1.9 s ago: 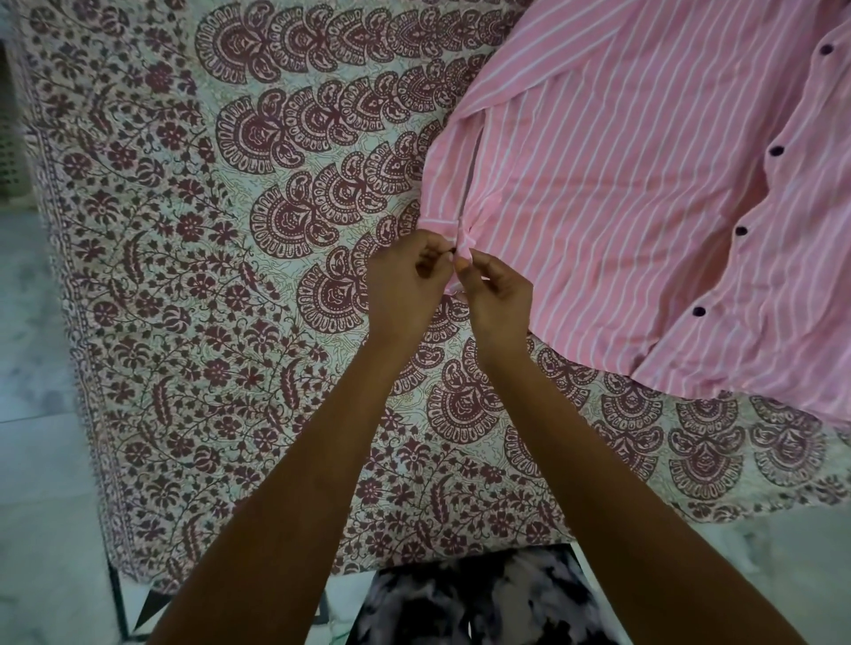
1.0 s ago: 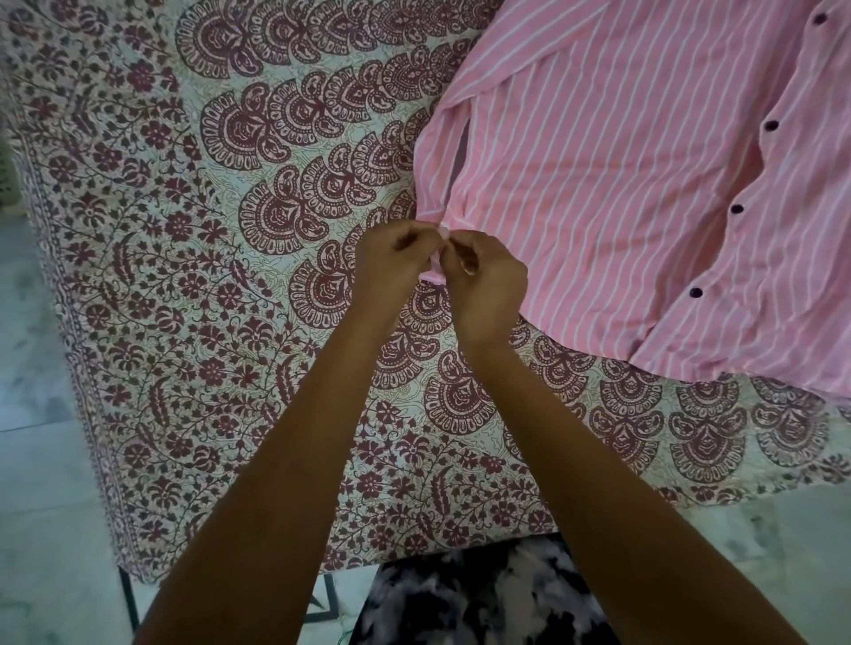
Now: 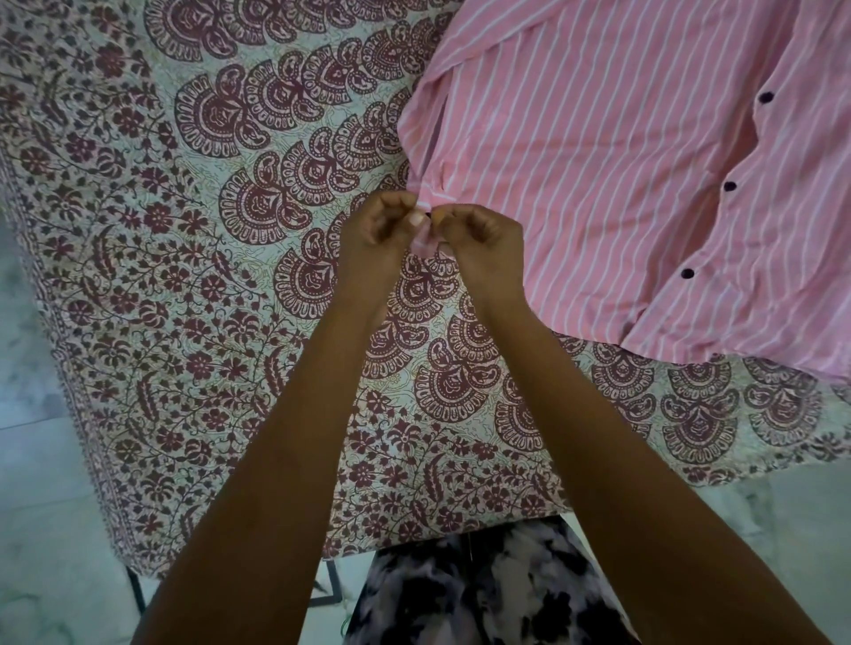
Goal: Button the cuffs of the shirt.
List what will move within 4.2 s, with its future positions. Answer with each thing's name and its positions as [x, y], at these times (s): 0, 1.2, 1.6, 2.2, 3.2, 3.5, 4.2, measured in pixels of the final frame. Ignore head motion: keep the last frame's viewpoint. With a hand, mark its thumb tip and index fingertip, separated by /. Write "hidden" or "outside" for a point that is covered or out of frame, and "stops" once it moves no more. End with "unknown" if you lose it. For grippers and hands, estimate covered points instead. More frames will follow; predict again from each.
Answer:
pink striped shirt: [658, 153] [654, 158] [655, 160] [651, 165] [663, 165] stops
left hand: [420, 220]/[418, 202] [418, 215]/[422, 206] [420, 228]/[417, 211] [420, 226]/[424, 219] [451, 234]/[453, 228] [459, 231]/[466, 225] [450, 225]/[468, 215]
right hand: [438, 223]/[428, 218] [437, 224]/[438, 210] [424, 243]/[421, 226] [436, 226]/[432, 237] [463, 246]/[465, 237] [472, 245]/[471, 233] [473, 233]/[476, 229]

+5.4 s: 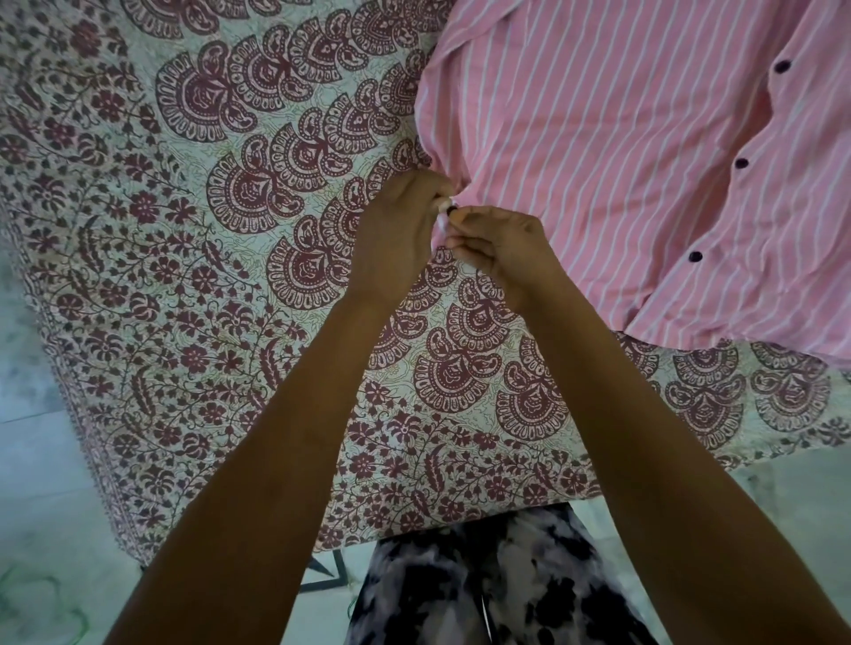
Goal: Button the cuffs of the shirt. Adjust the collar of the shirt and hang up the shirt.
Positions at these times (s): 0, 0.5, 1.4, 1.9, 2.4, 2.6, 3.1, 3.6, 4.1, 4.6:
pink striped shirt: [668, 146] [677, 131] [677, 79] [693, 75] [705, 86] [705, 86] [705, 86] [705, 86] [709, 7] [687, 24]
left hand: [439, 191]/[443, 195] [407, 178]/[400, 160] [293, 206]/[298, 186] [294, 214]/[270, 181] [438, 142]/[428, 113] [610, 56]/[616, 4] outside outside outside outside
right hand: [449, 216]/[444, 219] [461, 223]/[441, 210] [362, 187]/[364, 194] [397, 248]/[378, 250] [580, 177]/[568, 163] [787, 114]/[766, 92] outside outside outside outside

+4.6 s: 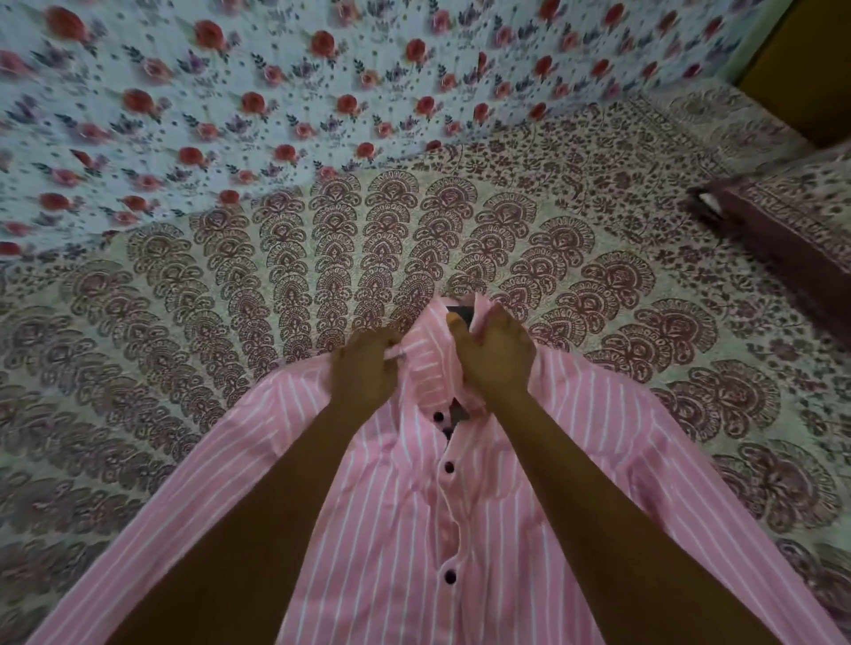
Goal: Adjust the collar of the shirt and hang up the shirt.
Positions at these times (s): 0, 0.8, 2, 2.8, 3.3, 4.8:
pink striped shirt: [439, 505] [453, 611] [443, 644] [441, 632] [442, 631] [428, 644]
black hanger with metal hook: [459, 317] [481, 419] [485, 484] [484, 476] [484, 493] [444, 560]
left hand: [396, 357]/[402, 342] [414, 442]/[405, 395] [392, 488]/[406, 436] [465, 499]/[440, 449] [382, 451]/[398, 471] [372, 467]/[387, 479]
right hand: [452, 312]/[495, 309] [548, 390]/[586, 438] [534, 422]/[528, 438] [512, 395]/[507, 428] [489, 407]/[512, 451] [455, 583]/[453, 484]

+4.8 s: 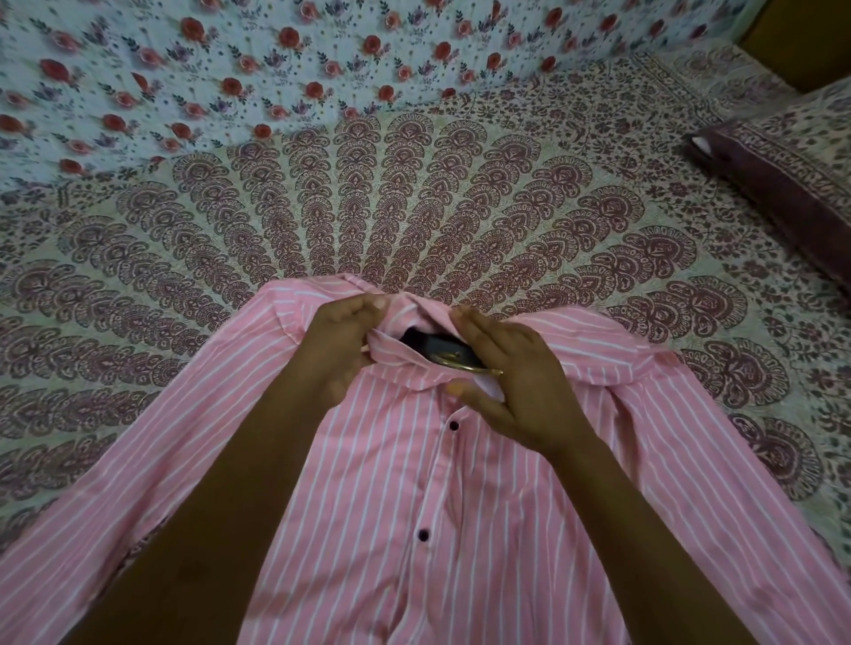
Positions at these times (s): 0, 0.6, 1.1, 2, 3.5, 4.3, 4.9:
pink striped shirt: [425, 499] [425, 493] [429, 485] [429, 490] [441, 493] outside hidden
black hanger with metal hook: [441, 348] [458, 291] [458, 281] [451, 295] [473, 292] outside hidden
left hand: [387, 303]/[399, 305] [378, 337]/[373, 340] [375, 328]/[384, 322] [356, 308]/[368, 308] [452, 296]/[448, 265] unknown
right hand: [449, 376]/[452, 317] [471, 282]/[470, 252] [475, 275]/[477, 246] [471, 295]/[468, 263] [505, 424]/[517, 423] [844, 99]/outside unknown

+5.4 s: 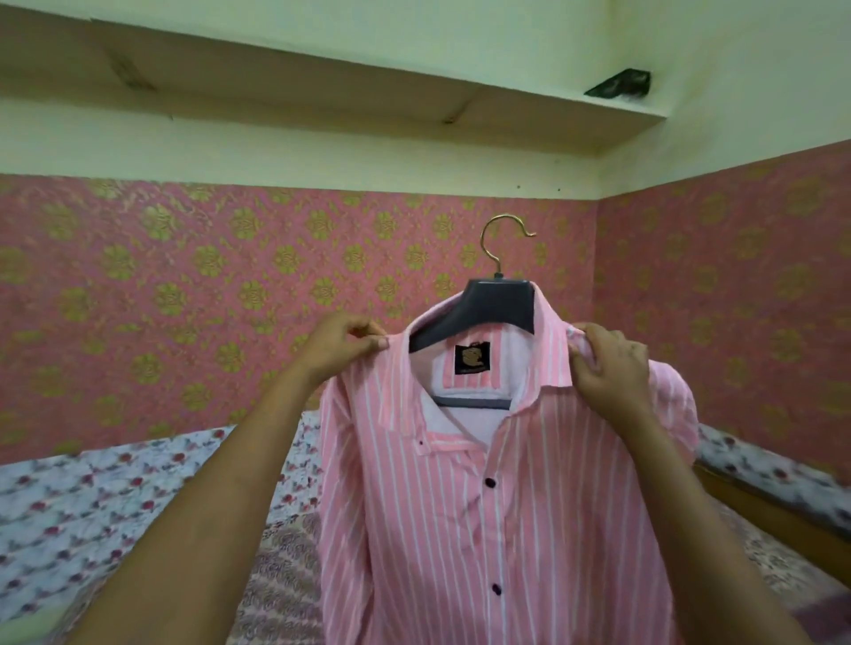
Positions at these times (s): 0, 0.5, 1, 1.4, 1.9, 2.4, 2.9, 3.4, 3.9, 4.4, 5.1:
pink striped shirt: [499, 505] [529, 493] [529, 508] [509, 513] [506, 511] [481, 503] [456, 521] [469, 529] [456, 529] [452, 530] [474, 564]
black hanger with metal hook: [492, 309] [539, 301] [526, 316] [488, 329] [483, 332] [469, 320] [451, 329] [459, 333] [449, 336] [427, 315] [466, 331]
left hand: [385, 343]/[385, 346] [375, 332]/[398, 328] [366, 370]/[371, 369] [332, 377]/[328, 386] [466, 347]/[470, 328] [463, 316]/[465, 308] [447, 328]/[442, 323] [453, 332]/[453, 323] [437, 332]/[440, 325] [411, 314]/[416, 308] [452, 329]/[458, 325]
right hand: [569, 344]/[575, 334] [614, 341]/[608, 327] [596, 350]/[597, 336] [562, 357]/[566, 341] [552, 359]/[559, 347] [601, 379]/[597, 378] [646, 400]/[641, 401] [522, 370]/[522, 357] [498, 362]/[504, 347] [597, 394]/[579, 407] [512, 368]/[526, 347]

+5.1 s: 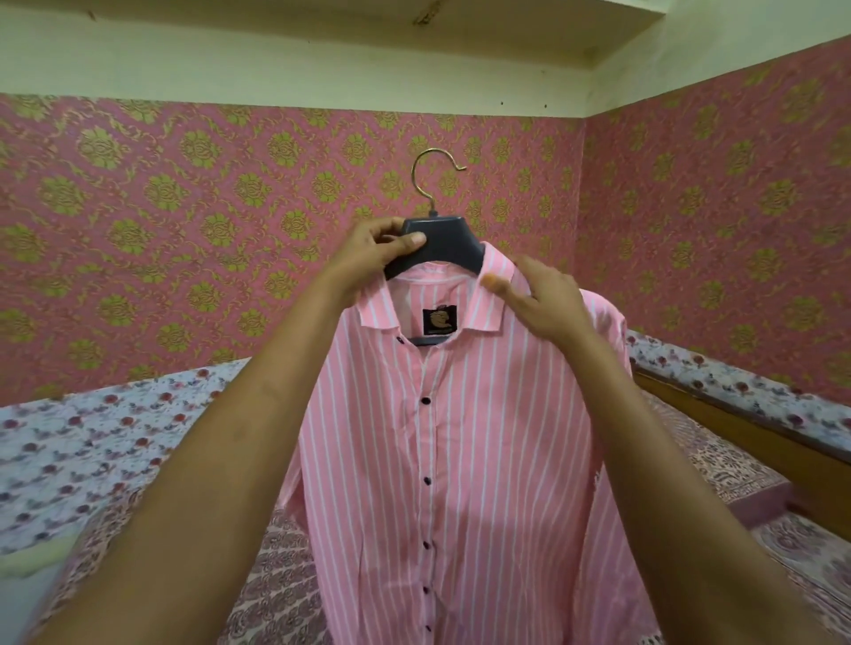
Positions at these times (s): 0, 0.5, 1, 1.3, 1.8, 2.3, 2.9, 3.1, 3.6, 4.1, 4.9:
pink striped shirt: [445, 465] [469, 445] [495, 426] [492, 436] [486, 433] [503, 460] [697, 640] outside hidden hidden hidden
black hanger with metal hook: [435, 243] [459, 217] [500, 208] [500, 219] [485, 221] [538, 224] outside outside hidden hidden hidden
left hand: [420, 241]/[427, 236] [326, 313]/[351, 291] [321, 306]/[328, 301] [332, 344]/[329, 339] [420, 281]/[433, 257] [452, 279]/[484, 255] [734, 269]/[701, 255] outside unknown
right hand: [482, 278]/[499, 261] [509, 252]/[552, 261] [550, 252]/[589, 249] [552, 260]/[587, 263] [536, 263]/[572, 268] [603, 274]/[645, 296] outside unknown

